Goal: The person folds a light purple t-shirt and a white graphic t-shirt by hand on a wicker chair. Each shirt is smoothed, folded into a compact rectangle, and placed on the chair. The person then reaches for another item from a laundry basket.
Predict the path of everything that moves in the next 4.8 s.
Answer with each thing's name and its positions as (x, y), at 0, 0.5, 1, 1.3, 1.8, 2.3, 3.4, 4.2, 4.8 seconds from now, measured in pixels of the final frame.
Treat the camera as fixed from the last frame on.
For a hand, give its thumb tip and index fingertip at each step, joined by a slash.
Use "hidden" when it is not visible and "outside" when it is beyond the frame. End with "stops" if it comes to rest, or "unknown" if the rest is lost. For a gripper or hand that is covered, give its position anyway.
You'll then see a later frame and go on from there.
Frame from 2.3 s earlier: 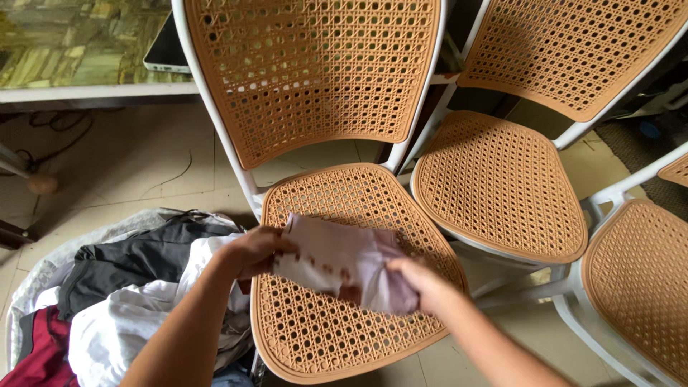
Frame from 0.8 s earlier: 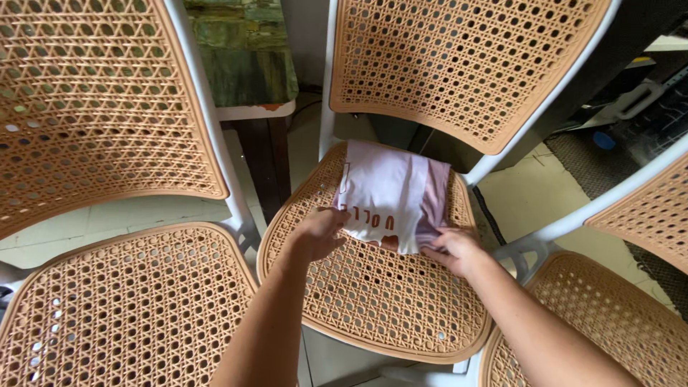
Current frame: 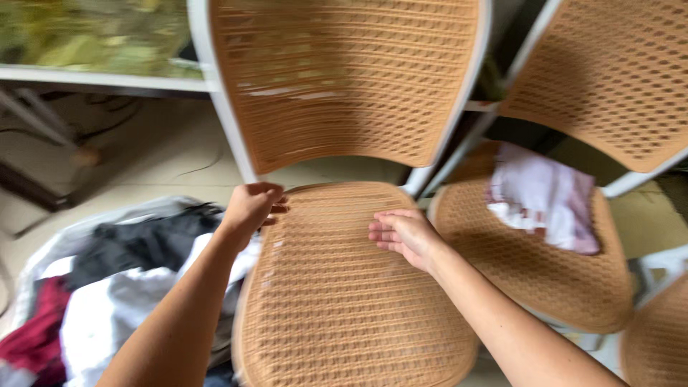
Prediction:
white graphic t-shirt: (118, 312) (201, 287) (189, 264) (211, 206) (310, 234) (298, 263) (305, 315) (283, 236) (282, 258)
left hand: (278, 189)/(282, 191) (148, 308)/(164, 290) (139, 187)/(142, 193) (149, 73)/(193, 89) (210, 213)/(198, 148) (341, 187)/(337, 161) (311, 188)/(322, 198) (258, 147)/(268, 155) (255, 186)/(261, 193)
right hand: (382, 216)/(375, 219) (311, 239)/(309, 241) (279, 251)/(288, 238) (240, 262)/(285, 212) (326, 165)/(326, 166) (336, 177)/(327, 190) (320, 159)/(329, 170) (379, 140)/(363, 133) (381, 230)/(396, 229)

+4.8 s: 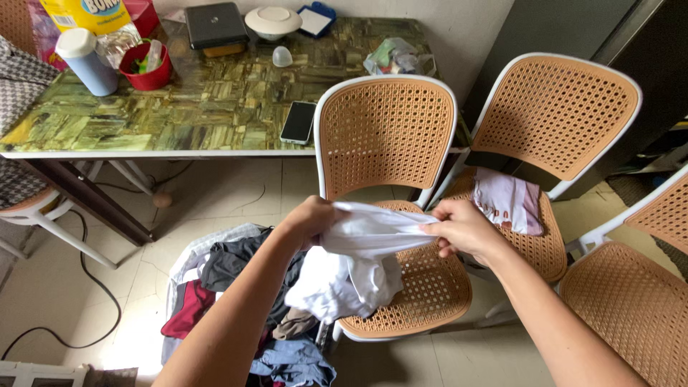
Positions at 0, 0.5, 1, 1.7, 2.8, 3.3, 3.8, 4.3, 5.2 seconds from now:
white graphic t-shirt: (355, 256) (352, 241) (378, 251) (387, 254) (393, 244) (411, 232) (394, 267) (409, 253) (369, 279)
left hand: (349, 213)/(347, 217) (370, 178)/(370, 198) (337, 185)/(326, 174) (368, 199)/(374, 201) (356, 221)/(337, 206) (320, 197)/(325, 207) (316, 246)/(314, 225) (369, 256)/(355, 224) (418, 232)/(411, 210)
right hand: (420, 227)/(426, 227) (381, 264)/(392, 217) (407, 185)/(395, 207) (394, 257)/(392, 213) (453, 196)/(454, 204) (499, 179)/(498, 186) (465, 245)/(460, 221) (498, 165)/(487, 169) (404, 195)/(386, 193)

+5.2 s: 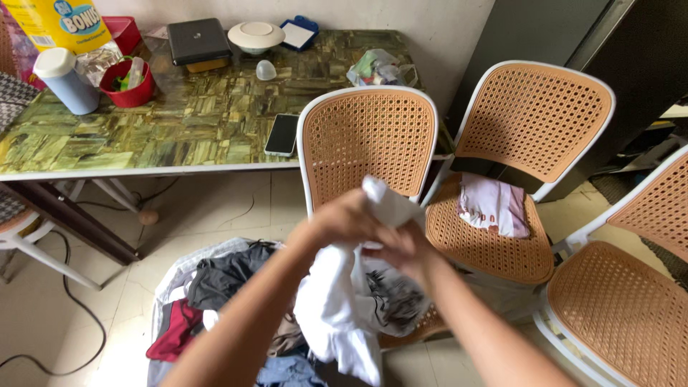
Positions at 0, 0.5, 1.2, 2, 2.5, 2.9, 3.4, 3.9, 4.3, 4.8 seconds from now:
white graphic t-shirt: (355, 288) (368, 258) (374, 250) (357, 251) (388, 246) (384, 254) (381, 252) (371, 262) (364, 218) (366, 242)
left hand: (401, 240)/(394, 218) (375, 252)/(356, 202) (374, 167)/(397, 169) (267, 202)/(246, 196) (369, 230)/(367, 232) (369, 195)/(367, 201) (334, 184)/(350, 207) (374, 279)/(373, 274) (347, 204)/(363, 199) (319, 165)/(320, 148)
right hand: (388, 203)/(371, 201) (383, 197)/(373, 203) (377, 242)/(369, 231) (443, 194)/(421, 207) (422, 174)/(411, 174) (437, 193)/(409, 204) (443, 207)/(411, 197) (394, 201)/(380, 186) (423, 203)/(405, 152) (400, 210)/(384, 221)

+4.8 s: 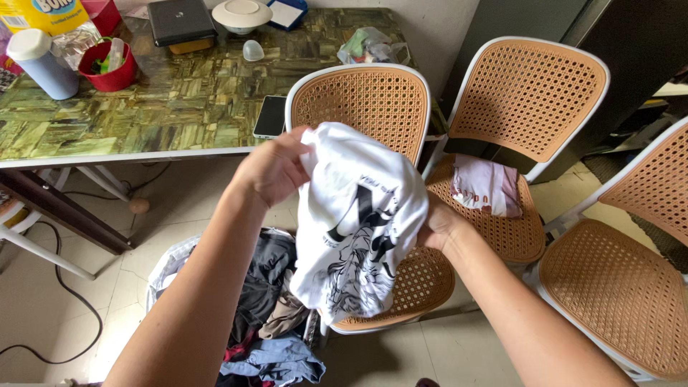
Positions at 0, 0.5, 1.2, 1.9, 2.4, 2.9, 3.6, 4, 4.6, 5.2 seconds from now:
white graphic t-shirt: (358, 224) (362, 227) (346, 239) (353, 285) (350, 250) (369, 213) (370, 205) (369, 258) (380, 207) (386, 230)
left hand: (309, 146)/(309, 129) (328, 163)/(340, 163) (292, 200)/(304, 186) (367, 265)/(355, 245) (387, 211)/(396, 197) (343, 159)/(356, 167) (302, 145)/(309, 150) (418, 163)/(420, 176) (498, 197)/(471, 191) (328, 252)/(320, 225)
right hand: (392, 190)/(376, 202) (383, 210)/(369, 215) (413, 262)/(426, 245) (352, 212)/(346, 192) (390, 213)/(388, 204) (406, 193)/(402, 188) (520, 175)/(525, 175) (429, 204)/(428, 195) (357, 230)/(362, 224) (448, 169)/(417, 156)

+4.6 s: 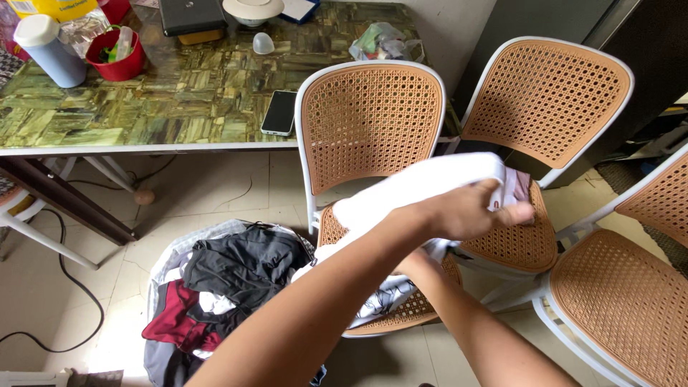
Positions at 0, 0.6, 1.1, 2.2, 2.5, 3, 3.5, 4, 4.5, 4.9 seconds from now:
white graphic t-shirt: (392, 215) (398, 239) (389, 263) (444, 222) (438, 257) (437, 263) (435, 267) (433, 272) stops
left hand: (521, 211)/(489, 201) (336, 258)/(328, 229) (426, 170)/(433, 165) (362, 278)/(356, 281) (328, 293)/(327, 298) (327, 312)/(331, 299) (317, 287)/(319, 284) (322, 294)/(320, 294) (318, 293)/(316, 294) (330, 299)/(326, 295)
right hand: (368, 238)/(373, 231) (468, 180)/(435, 164) (420, 232)/(420, 183) (596, 143)/(557, 137) (552, 197)/(527, 197) (559, 206)/(541, 201) (564, 223)/(555, 219) (562, 231)/(550, 226) (560, 228)/(550, 223) (555, 231)/(548, 226)

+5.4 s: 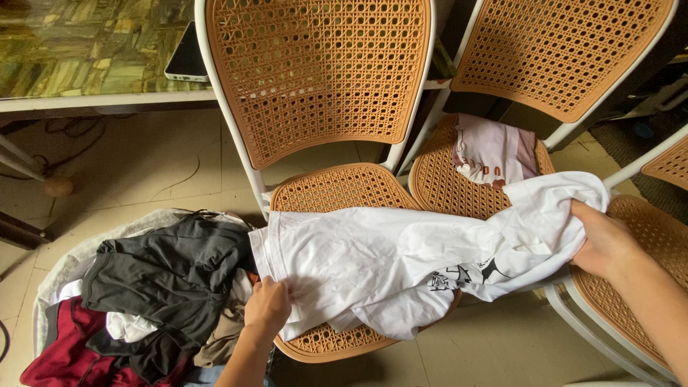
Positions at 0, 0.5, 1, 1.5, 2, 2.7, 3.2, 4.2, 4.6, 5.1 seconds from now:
white graphic t-shirt: (417, 258) (415, 259) (399, 197) (403, 117) (408, 57) (361, 227) (368, 259) (369, 255) (369, 269) (371, 252)
left hand: (289, 295)/(287, 293) (252, 263)/(251, 262) (104, 110)/(94, 110) outside outside (174, 174)/(168, 174) (169, 261)/(174, 250) (178, 241)/(176, 244) (211, 265)/(210, 280) (194, 223)/(200, 222)
right hand: (566, 203)/(553, 199) (574, 225)/(565, 220) (643, 131)/(609, 153) outside/(666, 69) outside (501, 118)/(486, 124) (495, 242)/(487, 238) (523, 179)/(507, 181) (514, 208)/(504, 224) (546, 173)/(536, 168)

